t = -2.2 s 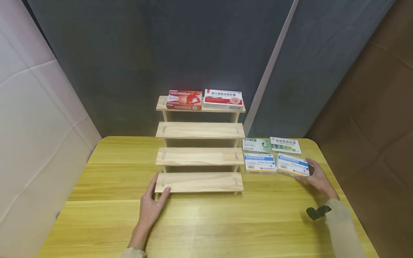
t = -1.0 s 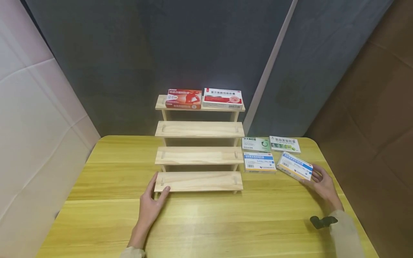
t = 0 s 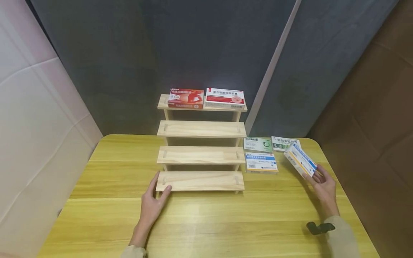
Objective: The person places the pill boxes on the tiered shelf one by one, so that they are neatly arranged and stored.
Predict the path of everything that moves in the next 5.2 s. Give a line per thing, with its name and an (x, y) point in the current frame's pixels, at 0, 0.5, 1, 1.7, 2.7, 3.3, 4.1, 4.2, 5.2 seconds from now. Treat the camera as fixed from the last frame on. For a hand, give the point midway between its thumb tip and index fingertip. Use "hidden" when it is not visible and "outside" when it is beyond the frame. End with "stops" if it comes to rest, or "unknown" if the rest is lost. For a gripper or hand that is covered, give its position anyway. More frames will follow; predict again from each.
blue and white pill box: (300, 161) (298, 159) (296, 154) (290, 145) (272, 139) (255, 137) (232, 138) (229, 138) (210, 132)
right hand: (301, 168) (297, 168) (295, 164) (291, 156) (276, 149) (262, 145) (239, 142) (236, 141) (216, 134)

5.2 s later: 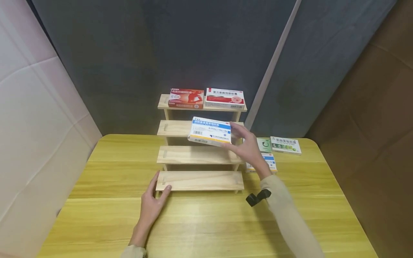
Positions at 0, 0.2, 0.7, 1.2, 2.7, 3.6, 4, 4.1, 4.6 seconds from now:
blue and white pill box: (210, 132) (207, 130) (199, 127) (190, 126) (185, 126) stops
right hand: (216, 134) (213, 131) (205, 127) (196, 126) (204, 131) (225, 134) (234, 135) (235, 136) (245, 141)

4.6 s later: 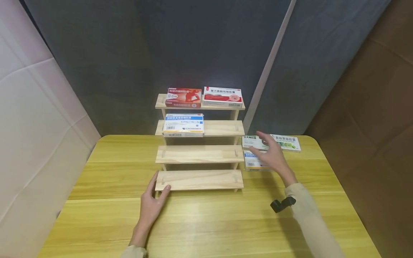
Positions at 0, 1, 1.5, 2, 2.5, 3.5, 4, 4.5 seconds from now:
blue and white pill box: (257, 161) (257, 161) (260, 160) (261, 160) (261, 162) (261, 162) (265, 159) (269, 153)
right hand: (243, 140) (254, 153) (255, 158) (256, 161) (258, 164) (261, 165) (265, 163) (268, 159)

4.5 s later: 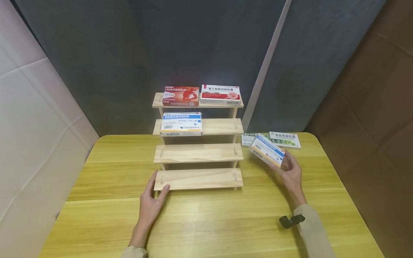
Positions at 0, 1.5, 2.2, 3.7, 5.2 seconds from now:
blue and white pill box: (267, 151) (266, 135) (259, 132) (233, 125) (223, 124)
right hand: (268, 157) (269, 145) (261, 141) (238, 127) (226, 124)

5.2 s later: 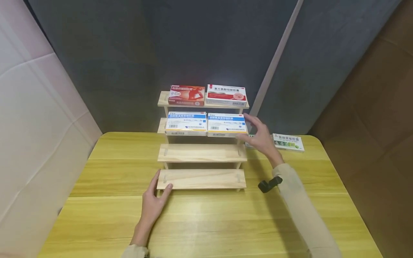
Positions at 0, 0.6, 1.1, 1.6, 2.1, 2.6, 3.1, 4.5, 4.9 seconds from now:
green and white pill box with ring logo: (257, 141) (257, 141) (257, 141) (257, 141) (257, 141) (257, 141) (257, 141) (261, 148) (262, 151)
right hand: (230, 125) (231, 126) (240, 128) (244, 132) (247, 137) (249, 140) (250, 144) (260, 152) (261, 153)

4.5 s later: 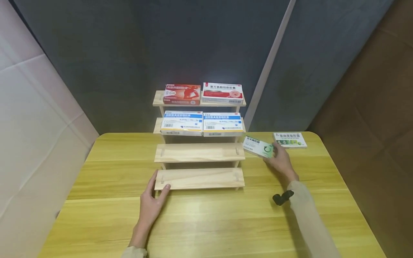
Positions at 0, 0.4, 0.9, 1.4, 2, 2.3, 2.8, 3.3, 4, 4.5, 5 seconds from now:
green and white pill box with ring logo: (258, 147) (259, 149) (259, 150) (262, 152) (267, 152) (269, 153) (270, 156) (268, 159) (259, 160) (250, 161) (243, 161)
right hand: (259, 150) (260, 151) (261, 153) (265, 156) (269, 158) (271, 160) (273, 163) (272, 166) (264, 167) (257, 166) (250, 164)

